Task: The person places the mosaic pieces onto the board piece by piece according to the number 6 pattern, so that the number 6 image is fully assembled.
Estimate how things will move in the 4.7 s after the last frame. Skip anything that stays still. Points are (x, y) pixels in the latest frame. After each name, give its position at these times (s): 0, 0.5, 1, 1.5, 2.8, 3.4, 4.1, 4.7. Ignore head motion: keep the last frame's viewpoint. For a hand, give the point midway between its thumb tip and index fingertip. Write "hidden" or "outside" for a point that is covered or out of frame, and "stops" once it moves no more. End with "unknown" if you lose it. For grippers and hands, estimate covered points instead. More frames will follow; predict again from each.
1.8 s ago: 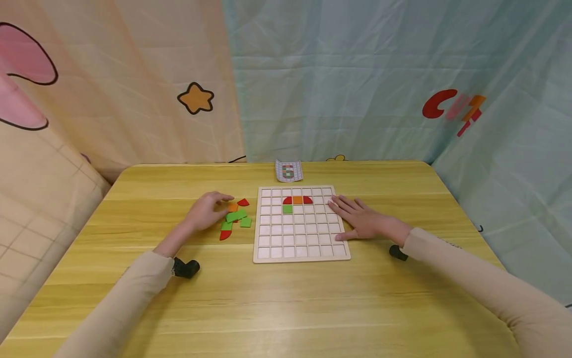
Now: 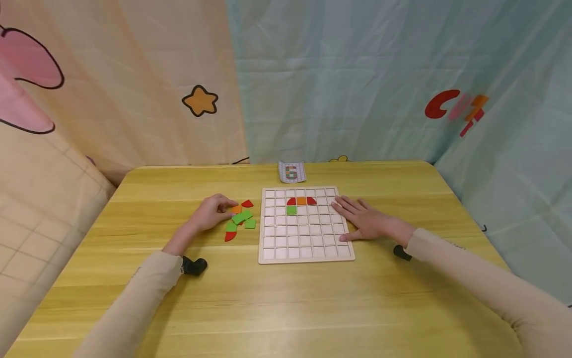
orange square tile: (237, 209) (236, 210) (236, 209) (236, 200) (286, 215) (292, 219) stops
left hand: (233, 210) (232, 211) (232, 211) (233, 203) (284, 218) (291, 221) stops

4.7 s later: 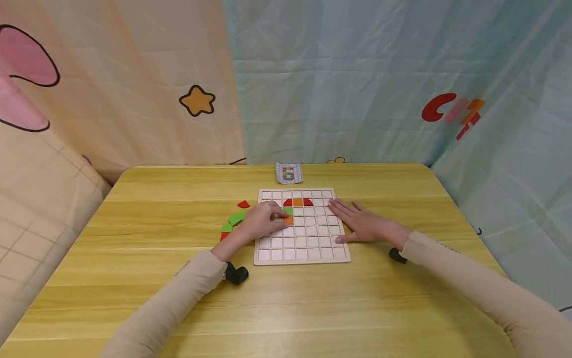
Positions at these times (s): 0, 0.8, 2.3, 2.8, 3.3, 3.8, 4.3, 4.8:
green square tile: hidden hidden (233, 219) (236, 215) (255, 213) (276, 214) (291, 217) (298, 217)
left hand: (287, 222) (257, 209) (232, 221) (234, 219) (254, 217) (275, 217) (291, 219) (298, 220)

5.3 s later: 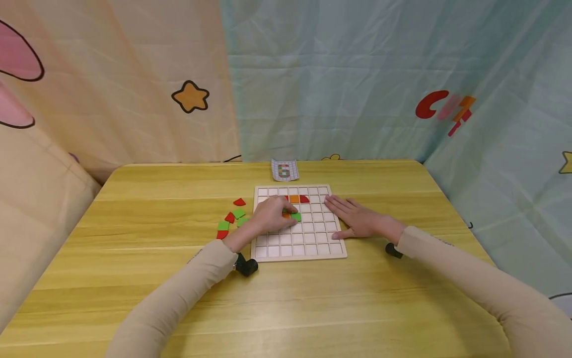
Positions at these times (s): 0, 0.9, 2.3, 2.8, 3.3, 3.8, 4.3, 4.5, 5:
left hand: (296, 218) (293, 217) (233, 215) (231, 219) stops

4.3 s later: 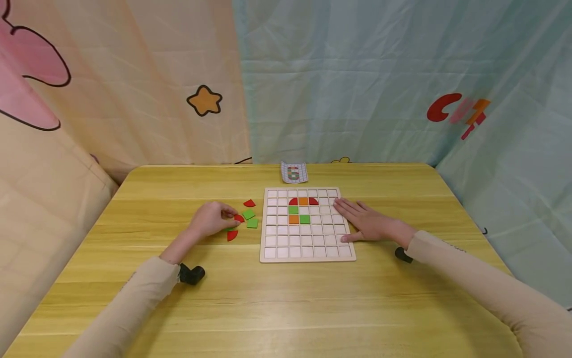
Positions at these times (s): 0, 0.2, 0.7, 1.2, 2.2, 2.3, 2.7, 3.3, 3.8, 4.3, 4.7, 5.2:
red quarter-circle tile: (239, 218) (240, 217) (242, 217) (256, 217) (295, 215) (297, 215) (309, 216) (317, 217) stops
left hand: (235, 220) (236, 220) (238, 220) (253, 220) (292, 218) (295, 218) (307, 218) (314, 219) (316, 220) (315, 220) (312, 219) (294, 212)

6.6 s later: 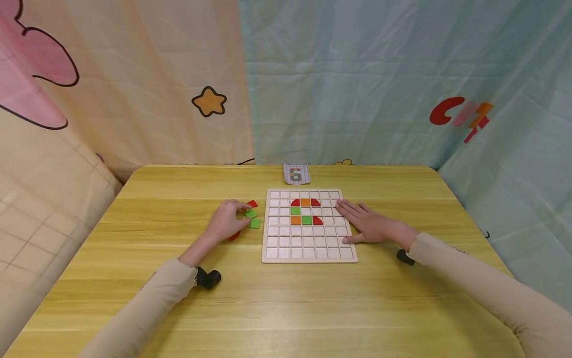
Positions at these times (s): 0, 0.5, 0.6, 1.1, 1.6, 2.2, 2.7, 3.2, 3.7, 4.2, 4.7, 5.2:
green square tile: (251, 214) (249, 212) (248, 212) (247, 212) (246, 212) (252, 212) (270, 214) (288, 215) (305, 221) (316, 227) stops
left hand: (249, 215) (246, 213) (244, 212) (244, 214) (244, 215) (250, 215) (269, 216) (288, 219) (303, 224) (316, 228) stops

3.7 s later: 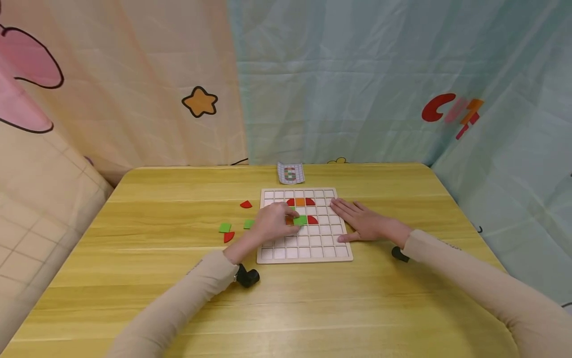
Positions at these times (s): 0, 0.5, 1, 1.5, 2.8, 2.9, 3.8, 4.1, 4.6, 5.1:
green square tile: (299, 221) (311, 226) stops
left hand: (298, 224) (311, 228) (314, 230) (315, 230) (267, 219) (262, 220) (230, 235) (229, 238) stops

